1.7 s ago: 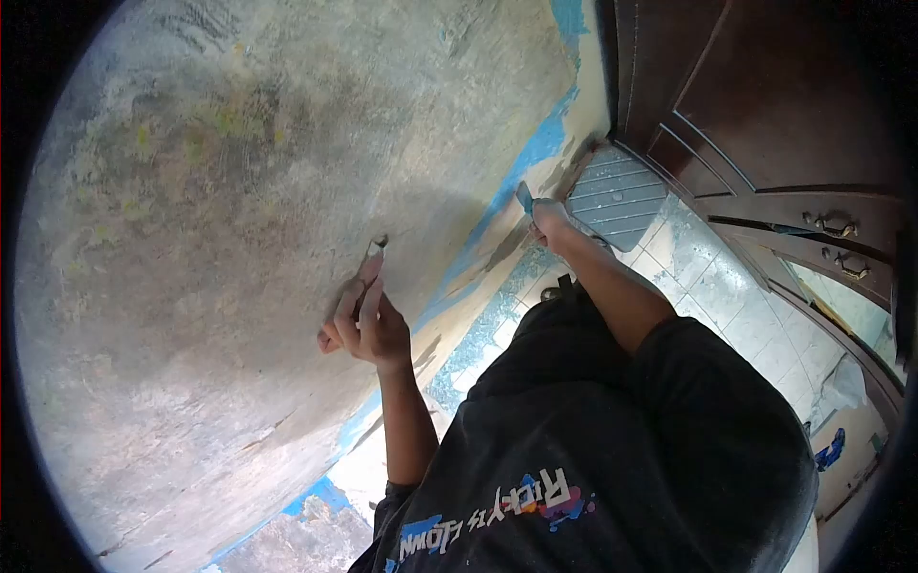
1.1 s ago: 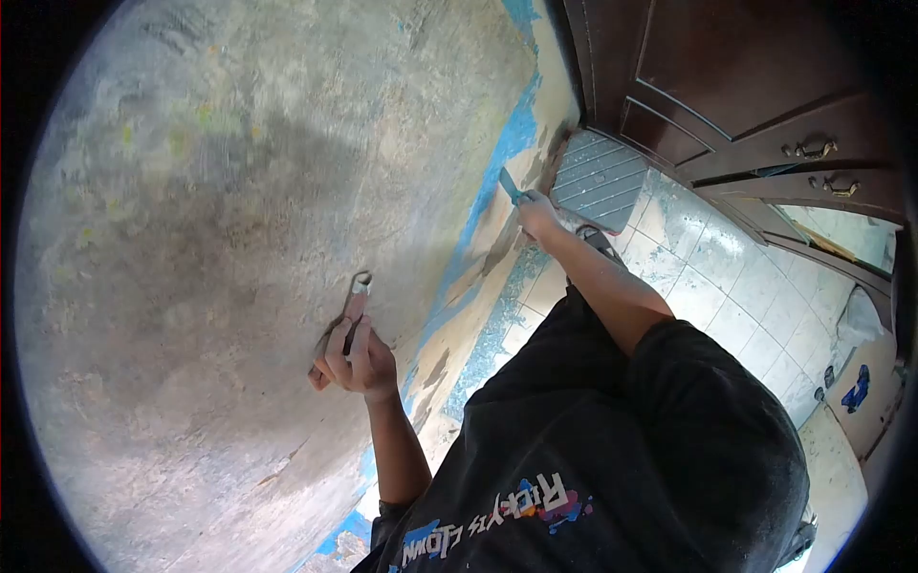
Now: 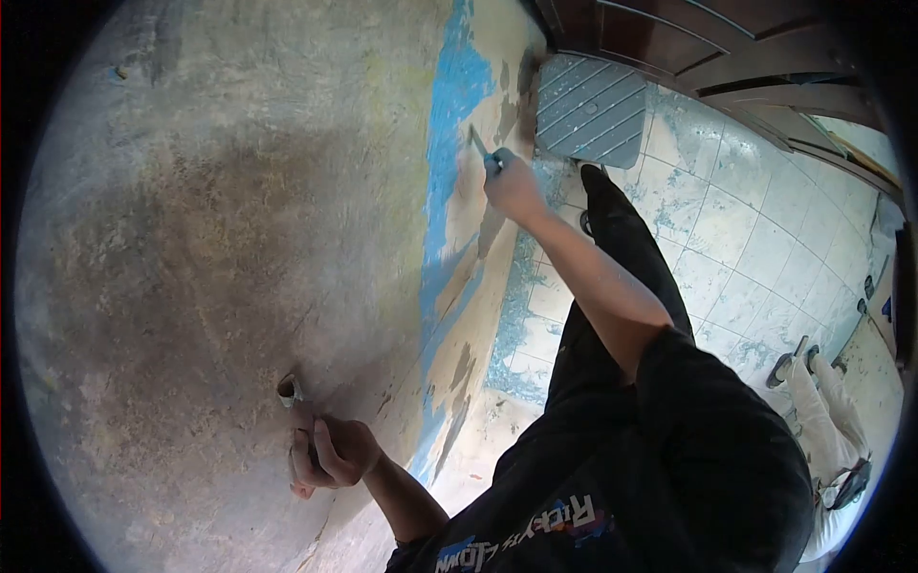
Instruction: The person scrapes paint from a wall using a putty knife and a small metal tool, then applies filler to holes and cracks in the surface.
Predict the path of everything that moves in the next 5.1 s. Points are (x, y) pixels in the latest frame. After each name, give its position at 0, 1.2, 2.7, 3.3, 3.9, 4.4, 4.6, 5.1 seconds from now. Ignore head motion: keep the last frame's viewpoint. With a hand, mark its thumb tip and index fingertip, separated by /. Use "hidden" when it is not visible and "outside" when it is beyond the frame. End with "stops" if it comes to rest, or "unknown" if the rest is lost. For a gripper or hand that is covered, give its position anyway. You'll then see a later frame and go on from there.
putty knife with teal and black handle: (486, 156) (490, 141) (494, 134) (491, 142) (499, 131) (492, 149) (505, 112) (504, 125)
right hand: (487, 167)/(490, 168) (492, 154)/(496, 157) (496, 139)/(500, 140) (497, 151)/(499, 151) (499, 136)/(504, 135) (495, 158)/(501, 159) (506, 117)/(510, 120) (505, 128)/(511, 130)

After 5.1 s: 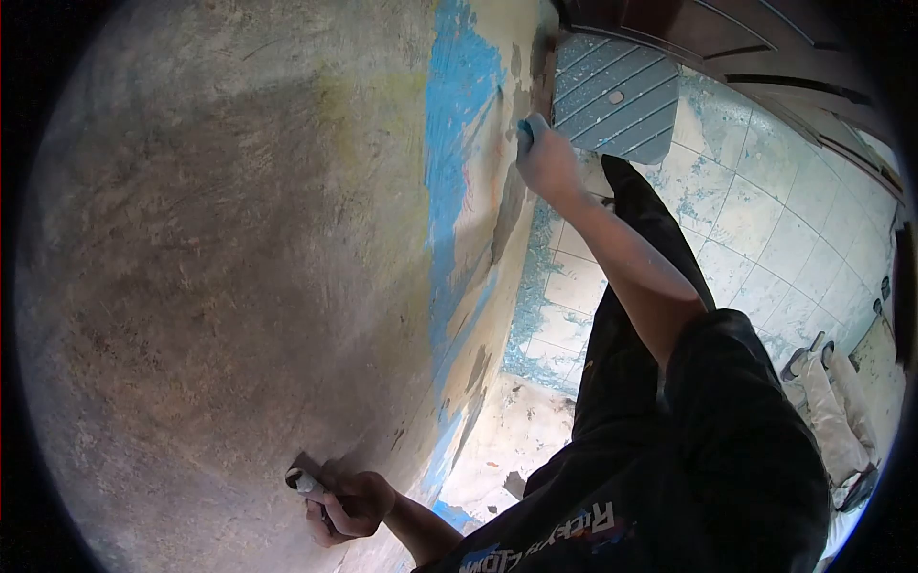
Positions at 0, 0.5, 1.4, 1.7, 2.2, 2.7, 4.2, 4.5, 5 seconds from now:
putty knife with teal and black handle: (519, 126) (502, 158) (498, 192) (497, 177) (496, 198) (501, 195) (495, 147) (501, 152) (502, 133)
right hand: (520, 130)/(528, 131) (506, 181)/(507, 166) (503, 211)/(504, 197) (500, 198)/(501, 185) (503, 209)/(507, 199) (504, 214)/(508, 199) (498, 176)/(502, 157) (508, 175)/(508, 154) (506, 156)/(507, 133)

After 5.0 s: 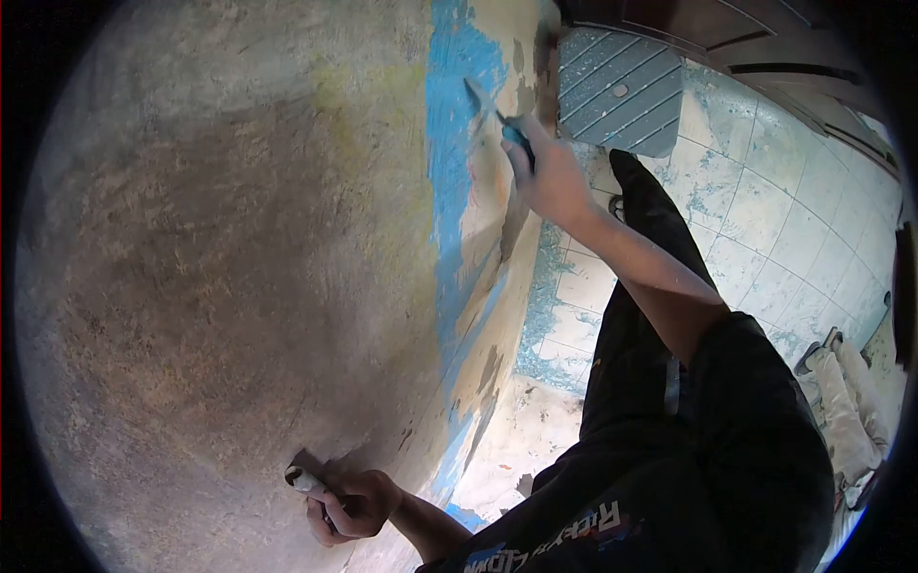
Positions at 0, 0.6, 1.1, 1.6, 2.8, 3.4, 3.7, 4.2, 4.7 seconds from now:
putty knife with teal and black handle: (505, 125) (498, 161) (488, 118) (502, 336) (465, 226) (452, 218) (453, 224) (457, 224) (458, 251)
small metal scraper with hollow handle: (308, 484) (308, 484) (309, 485) (317, 476) (360, 533) (335, 484) (327, 470) (345, 449) (414, 407)
left hand: (318, 481)/(322, 494) (320, 481)/(321, 495) (320, 480)/(324, 494) (327, 480)/(335, 491) (381, 530)/(373, 549) (363, 488)/(349, 505) (353, 475)/(341, 492) (370, 453)/(353, 469) (432, 420)/(417, 413)
right hand: (510, 148)/(510, 125) (507, 187)/(507, 163) (495, 149)/(501, 128) (523, 344)/(511, 321) (473, 217)/(478, 248) (458, 204)/(465, 244) (455, 206)/(460, 249) (454, 203)/(464, 243) (473, 270)/(486, 220)

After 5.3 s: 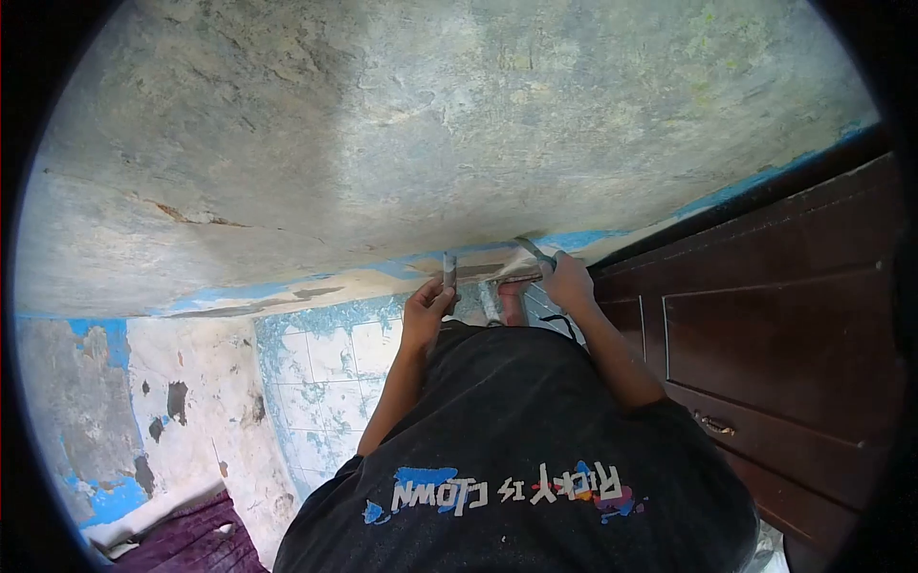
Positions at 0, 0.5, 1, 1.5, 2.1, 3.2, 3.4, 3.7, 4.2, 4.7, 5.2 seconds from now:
putty knife with teal and black handle: (542, 258) (541, 259) (532, 266) (526, 266) (523, 277) (453, 301) (405, 315) (362, 296) (339, 286) (324, 292) (312, 297)
small metal scraper with hollow handle: (449, 272) (387, 265) (395, 240) (404, 255) (417, 248) (290, 276) (264, 285) (263, 283) (244, 287) stops
left hand: (451, 290)/(451, 281) (395, 272)/(382, 259) (406, 244)/(392, 247) (412, 256)/(402, 262) (427, 248)/(415, 253) (297, 278)/(287, 277) (272, 286)/(264, 286) (268, 286)/(260, 282) (248, 292)/(240, 287) stops
right hand: (544, 264)/(557, 268) (541, 265)/(553, 265) (531, 271)/(545, 272) (528, 271)/(541, 271) (525, 281)/(534, 274) (450, 305)/(466, 303) (399, 318)/(412, 314) (364, 302)/(376, 301) (337, 292)/(351, 291) (323, 297)/(337, 296) (308, 298)/(324, 298)

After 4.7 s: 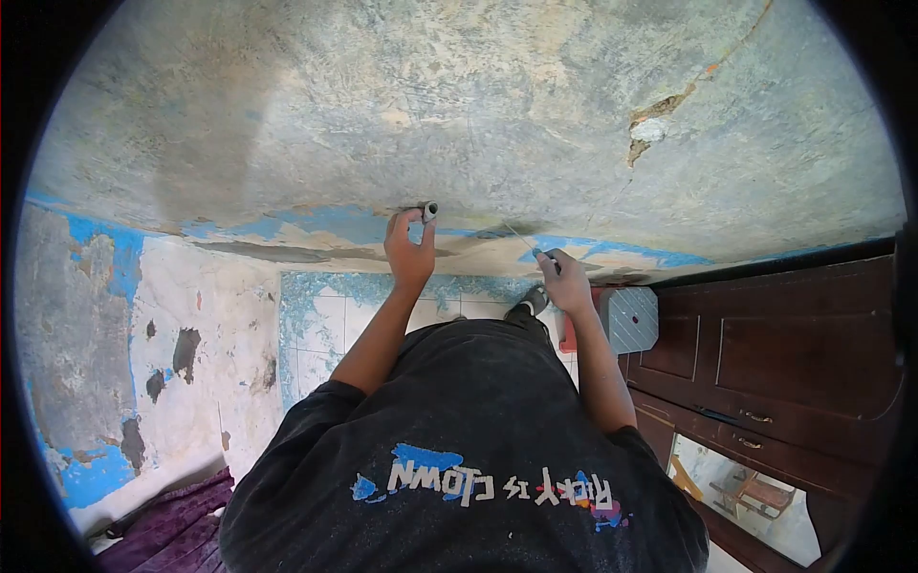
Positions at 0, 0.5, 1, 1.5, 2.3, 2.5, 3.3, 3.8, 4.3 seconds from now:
putty knife with teal and black handle: (536, 252) (518, 253) (506, 254) (503, 261) (479, 254) (480, 252) (483, 254) (497, 259) (505, 295)
small metal scraper with hollow handle: (427, 212) (420, 213) (397, 220) (406, 224) (402, 222) (398, 221) (405, 223) (403, 237) (423, 272)
left hand: (432, 223)/(422, 215) (426, 222)/(414, 214) (402, 226)/(391, 220) (410, 232)/(400, 225) (404, 232)/(396, 223) (400, 228)/(392, 221) (406, 232)/(398, 223) (404, 244)/(396, 236) (426, 279)/(417, 272)
right hand: (542, 256)/(545, 259) (520, 253)/(527, 258) (507, 256)/(518, 262) (502, 268)/(516, 270) (479, 262)/(492, 262) (483, 263)/(495, 262) (484, 264)/(497, 260) (497, 265)/(508, 265) (505, 301)/(514, 304)

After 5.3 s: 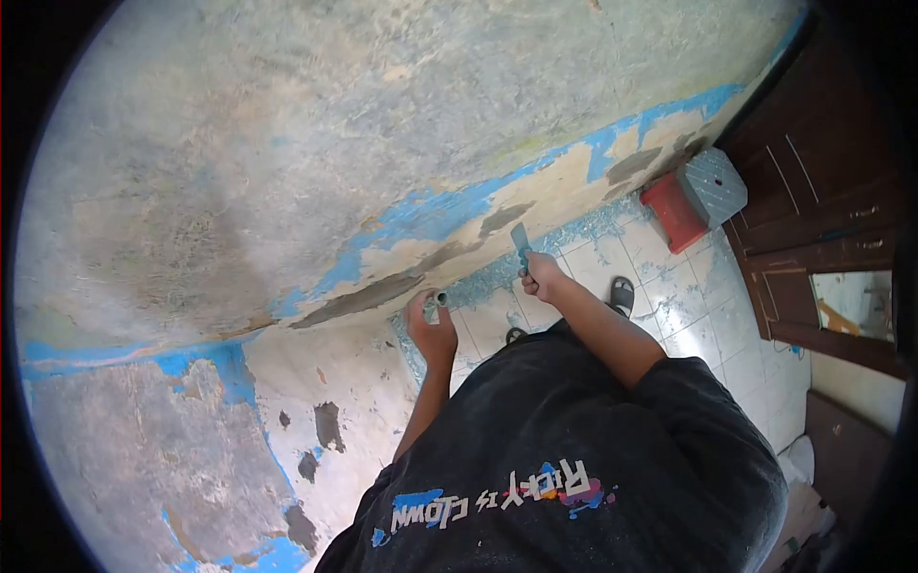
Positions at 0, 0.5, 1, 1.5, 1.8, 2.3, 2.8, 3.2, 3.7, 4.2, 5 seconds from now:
putty knife with teal and black handle: (524, 251) (501, 250) (496, 213) stops
small metal scraper with hollow handle: (438, 299) (394, 265) (394, 231) (403, 216) (401, 209) (395, 205) stops
left hand: (442, 304)/(432, 293) (398, 270)/(389, 264) (396, 240)/(386, 232) (399, 225)/(392, 215) (397, 216)/(391, 208) stops
right hand: (525, 251)/(523, 260) (505, 244)/(499, 251) (499, 215)/(494, 216) (496, 209)/(494, 212) stops

